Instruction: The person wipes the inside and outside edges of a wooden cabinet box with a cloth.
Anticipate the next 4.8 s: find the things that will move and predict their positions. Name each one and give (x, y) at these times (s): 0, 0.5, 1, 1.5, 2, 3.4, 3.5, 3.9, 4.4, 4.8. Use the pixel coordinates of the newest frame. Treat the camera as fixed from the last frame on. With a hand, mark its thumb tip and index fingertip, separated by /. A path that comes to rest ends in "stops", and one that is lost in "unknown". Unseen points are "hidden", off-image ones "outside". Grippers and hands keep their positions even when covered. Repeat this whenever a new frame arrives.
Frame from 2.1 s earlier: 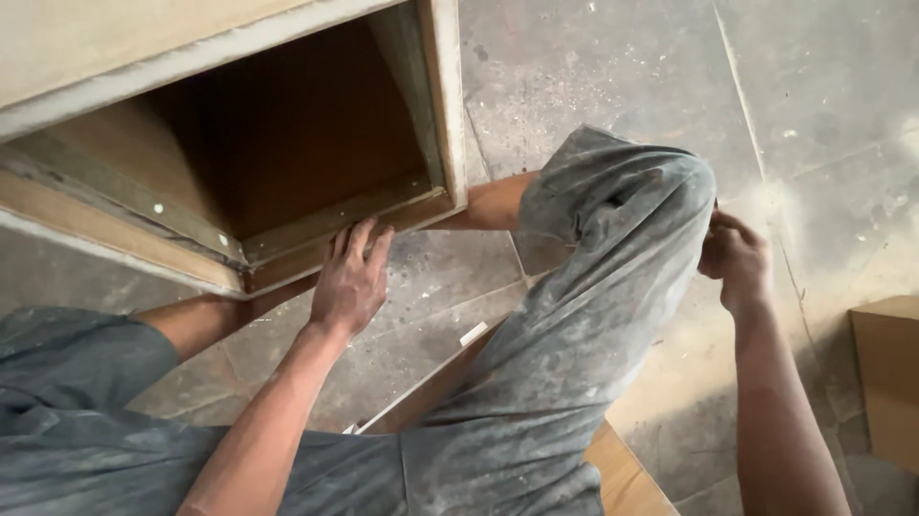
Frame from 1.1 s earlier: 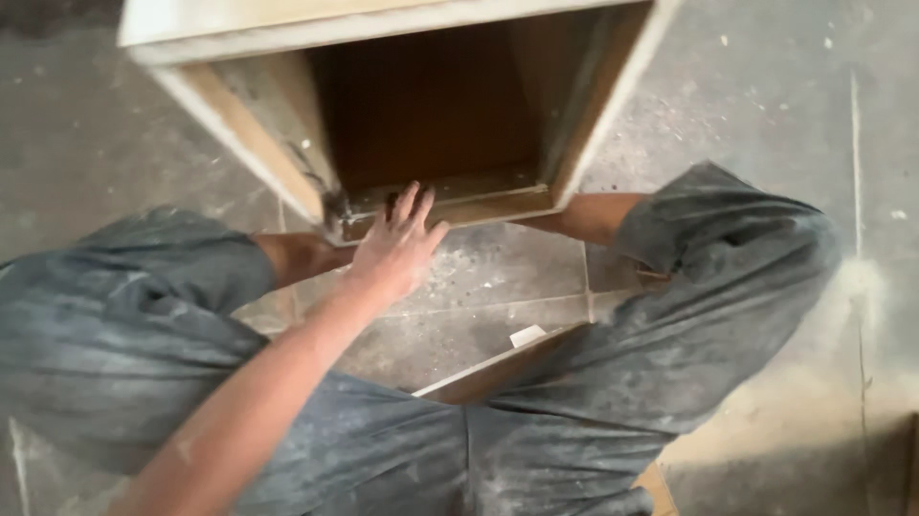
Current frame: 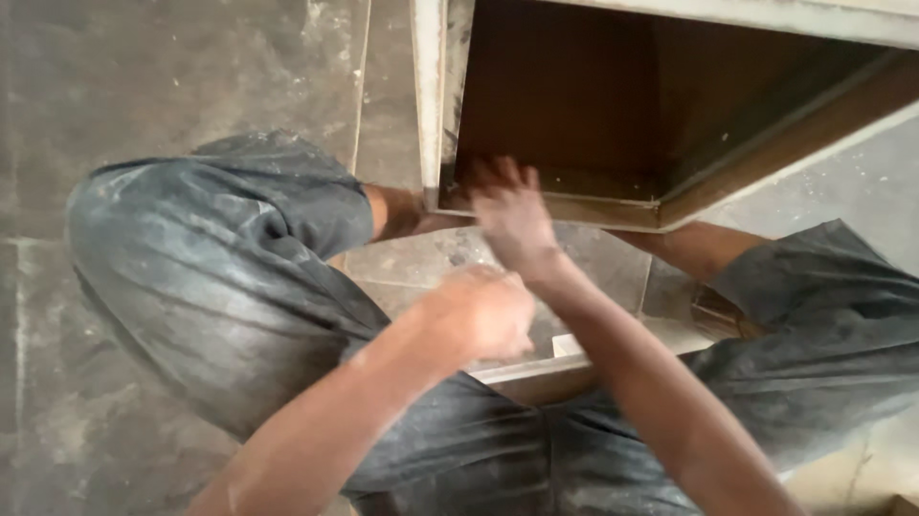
brown stained cloth: (481, 172) (513, 217) (472, 202) (457, 198) (624, 215) (654, 210) (648, 211) (555, 174) (597, 219) (650, 204)
left hand: (517, 342)/(503, 330) (521, 349)/(514, 346) (518, 373)/(516, 359) (527, 374)/(522, 365) (526, 371)/(522, 358) (513, 316)/(510, 309) (514, 319)/(511, 308) (509, 359)/(508, 340) (512, 355)/(511, 336) (516, 354)/(515, 337)
right hand: (492, 213)/(484, 193) (522, 242)/(497, 216) (475, 227)/(466, 201) (458, 225)/(452, 201) (609, 230)/(620, 226) (642, 251)/(646, 234) (636, 244)/(641, 225) (537, 211)/(534, 177) (582, 227)/(572, 208) (655, 214)/(658, 181)

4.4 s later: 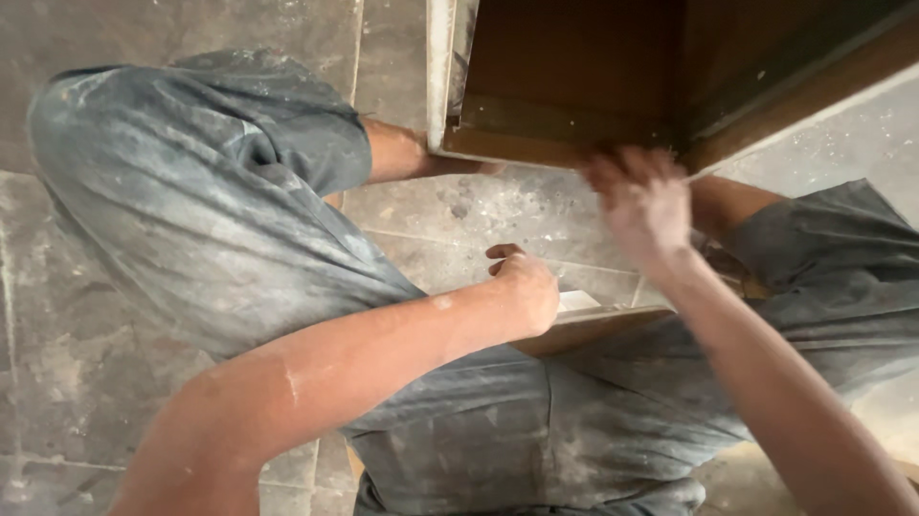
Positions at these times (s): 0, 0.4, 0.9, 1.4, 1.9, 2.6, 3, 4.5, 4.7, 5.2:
brown stained cloth: (615, 169) (674, 151) (507, 96) (479, 132) (497, 68) (483, 112) outside outside outside (531, 86)
left hand: (519, 315)/(517, 296) (523, 313)/(522, 296) (518, 309)/(508, 294) (507, 319)/(498, 307) (503, 312)/(506, 301) (508, 317)/(506, 301) (524, 316)/(531, 299) (507, 312)/(512, 298) (510, 311)/(517, 299) (499, 322)/(498, 311)
right hand: (598, 178)/(588, 158) (680, 162)/(685, 125) (508, 115)/(508, 72) (475, 140)/(473, 118) (490, 62)/(492, 43) (479, 115)/(492, 89) outside outside (443, 22)/outside (515, 112)/(535, 61)

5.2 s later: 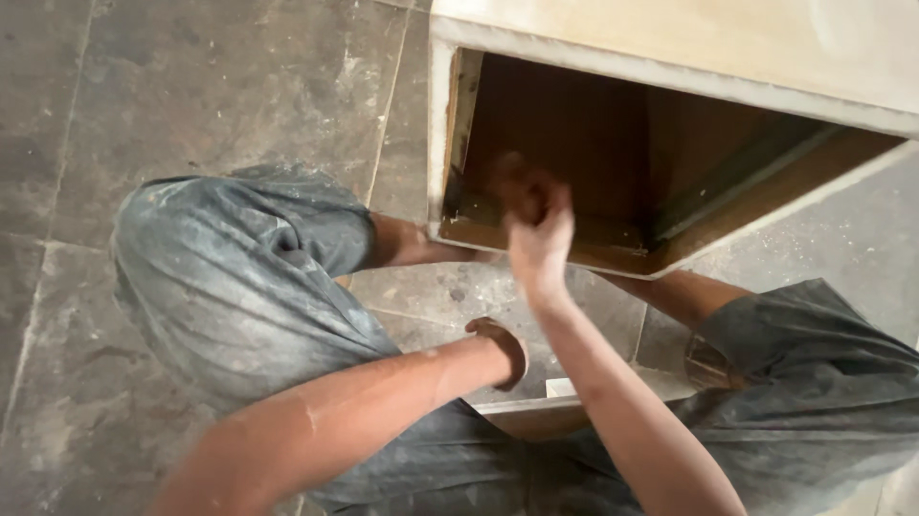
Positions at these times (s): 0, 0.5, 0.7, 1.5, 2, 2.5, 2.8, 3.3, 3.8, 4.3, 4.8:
wooden cabinet box: (646, 112) (646, 112) (646, 112) (646, 112) (646, 112) (646, 112) (618, 139) (588, 139) (663, 177) (655, 193) (638, 200)
brown stained cloth: (520, 189) (475, 186) (476, 170) (528, 89) (758, 308) (747, 364) (743, 384) (738, 407) (728, 388) stops
left hand: (492, 381)/(493, 369) (496, 351)/(506, 337) (495, 346)/(502, 337) (506, 342)/(516, 338) (509, 353)/(516, 342) (482, 341)/(490, 329) (482, 283)/(508, 227) (477, 273)/(496, 217) (535, 339)/(548, 257) (536, 363)/(540, 276) (517, 365)/(529, 294)
right hand: (506, 209)/(523, 170) (465, 204)/(485, 158) (473, 181)/(474, 143) (527, 101)/(536, 64) (748, 311)/(794, 246) (757, 363)/(738, 350) (732, 347)/(718, 341) (753, 380)/(751, 371) (741, 390)/(747, 369) (723, 364)/(734, 360) (700, 367)/(713, 352)

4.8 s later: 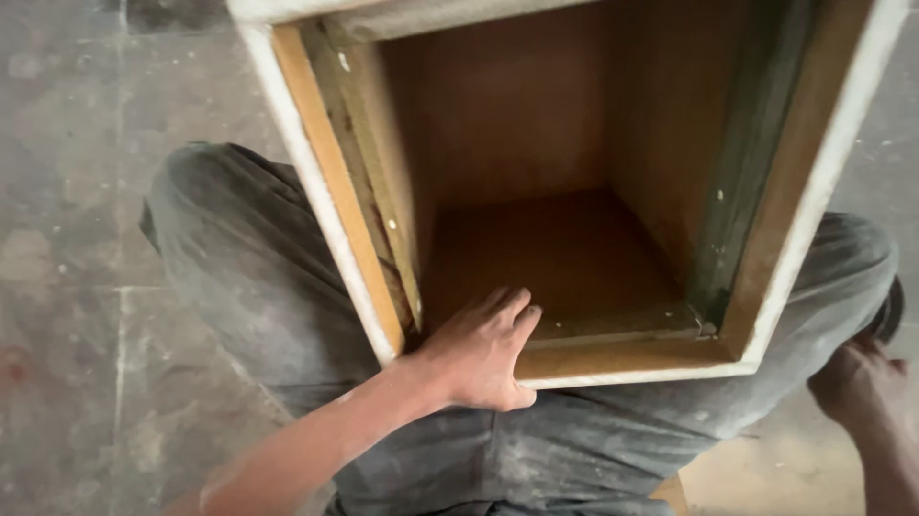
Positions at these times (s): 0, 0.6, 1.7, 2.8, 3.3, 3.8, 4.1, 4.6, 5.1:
wooden cabinet box: (560, 179) (546, 173) (506, 176) (517, 164) (538, 172) (525, 166) (520, 161) (510, 159) (512, 168)
brown stained cloth: (840, 376) (843, 311) (830, 340) (893, 379) (497, 224) (399, 165) (409, 153) (428, 257) (453, 223)
left hand: (519, 388)/(526, 307) (523, 382)/(529, 301) (743, 362)/(772, 347) (479, 272)/(511, 247) (339, 159)/(264, 90) (277, 123)/(232, 62) (280, 122)/(212, 54) (338, 202)/(355, 169) (342, 196)/(341, 177)
right hand: (797, 360)/(811, 339) (833, 301)/(840, 272) (856, 367)/(803, 318) (893, 372)/(870, 351) (546, 255)/(536, 182) (397, 182)/(383, 170) (406, 166)/(395, 150) (429, 269)/(410, 262) (475, 240)/(437, 228)

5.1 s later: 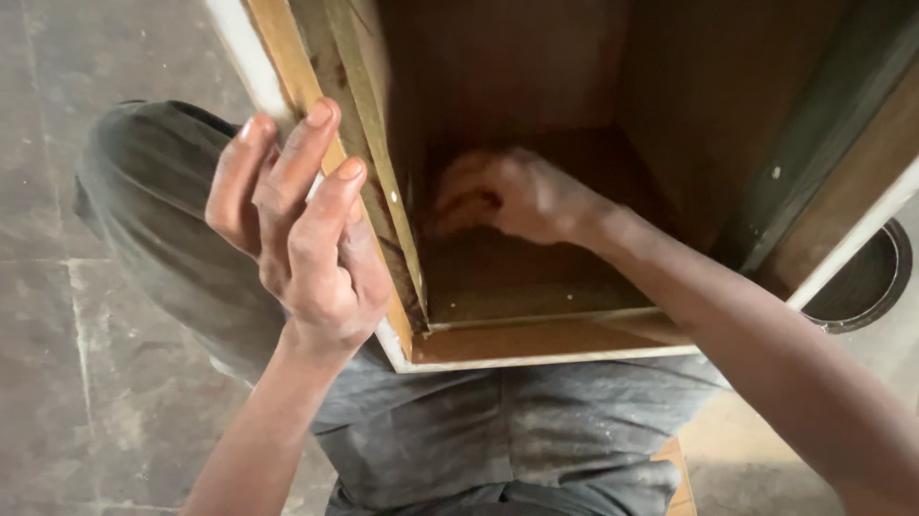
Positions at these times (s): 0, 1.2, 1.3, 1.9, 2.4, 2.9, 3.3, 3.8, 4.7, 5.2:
wooden cabinet box: (574, 151) (560, 156) (562, 158) (561, 156) (572, 148) (556, 136) (551, 119) (556, 111) (518, 131) (511, 116)
brown stained cloth: (462, 201) (463, 245) (461, 249) (439, 224) (444, 149) (431, 246) (440, 150) hidden hidden hidden
left hand: (349, 184)/(352, 161) (391, 202)/(385, 185) (386, 203)/(379, 187) (372, 203)/(365, 190) (433, 201)/(435, 194) (399, 216)/(405, 201) (416, 217)/(413, 209) (422, 222)/(419, 218) (390, 233)/(392, 221) (382, 231)/(394, 225)
right hand: (488, 220)/(444, 207) (443, 205)/(442, 213) (438, 213)/(440, 234) (454, 238)/(427, 230) (439, 152)/(433, 151) (436, 268)/(412, 239) (438, 156)/(433, 142) (427, 129)/(419, 114) (409, 103)/(394, 82) (438, 13)/outside

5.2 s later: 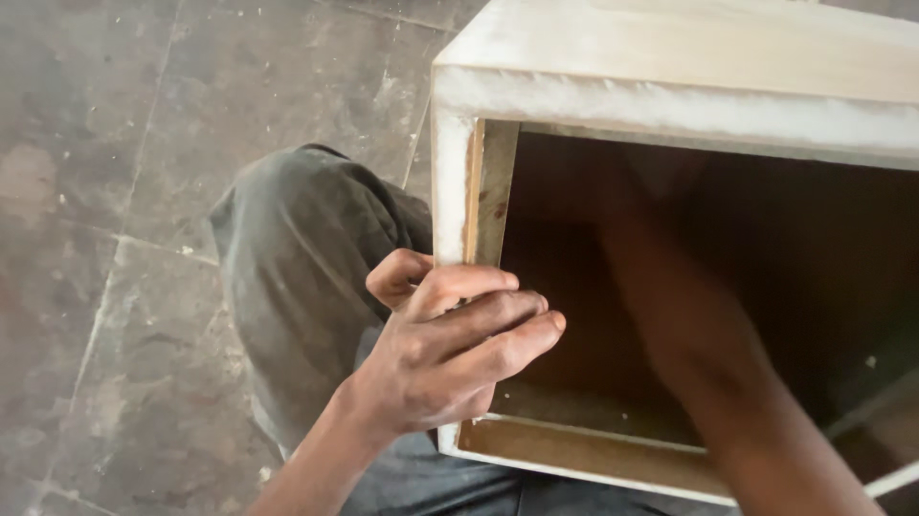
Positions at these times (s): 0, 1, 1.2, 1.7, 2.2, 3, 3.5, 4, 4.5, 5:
wooden cabinet box: (675, 251) (742, 328) (749, 307) (761, 308) (739, 308) (728, 304) (705, 293) (688, 279) (676, 283) (682, 291)
brown stained cloth: hidden (496, 211) (498, 148) (505, 143) (512, 137) (602, 221) outside (823, 394) (890, 436) (852, 452)
left hand: (528, 326)/(550, 328) (457, 272)/(404, 85) (458, 262)/(417, 61) (484, 249)/(431, 60) (479, 216)/(453, 18) (496, 235)/(464, 79) (557, 246)/(667, 246) (659, 424)/(684, 377) (645, 419)/(673, 380) (646, 419)/(675, 384)
right hand: (555, 104)/(547, 82) (489, 218)/(490, 143) (498, 182)/(503, 123) (506, 130)/(507, 106) (510, 141)/(517, 61) (629, 226)/(647, 182) outside (808, 380)/(808, 382) outside (849, 457)/(848, 437)

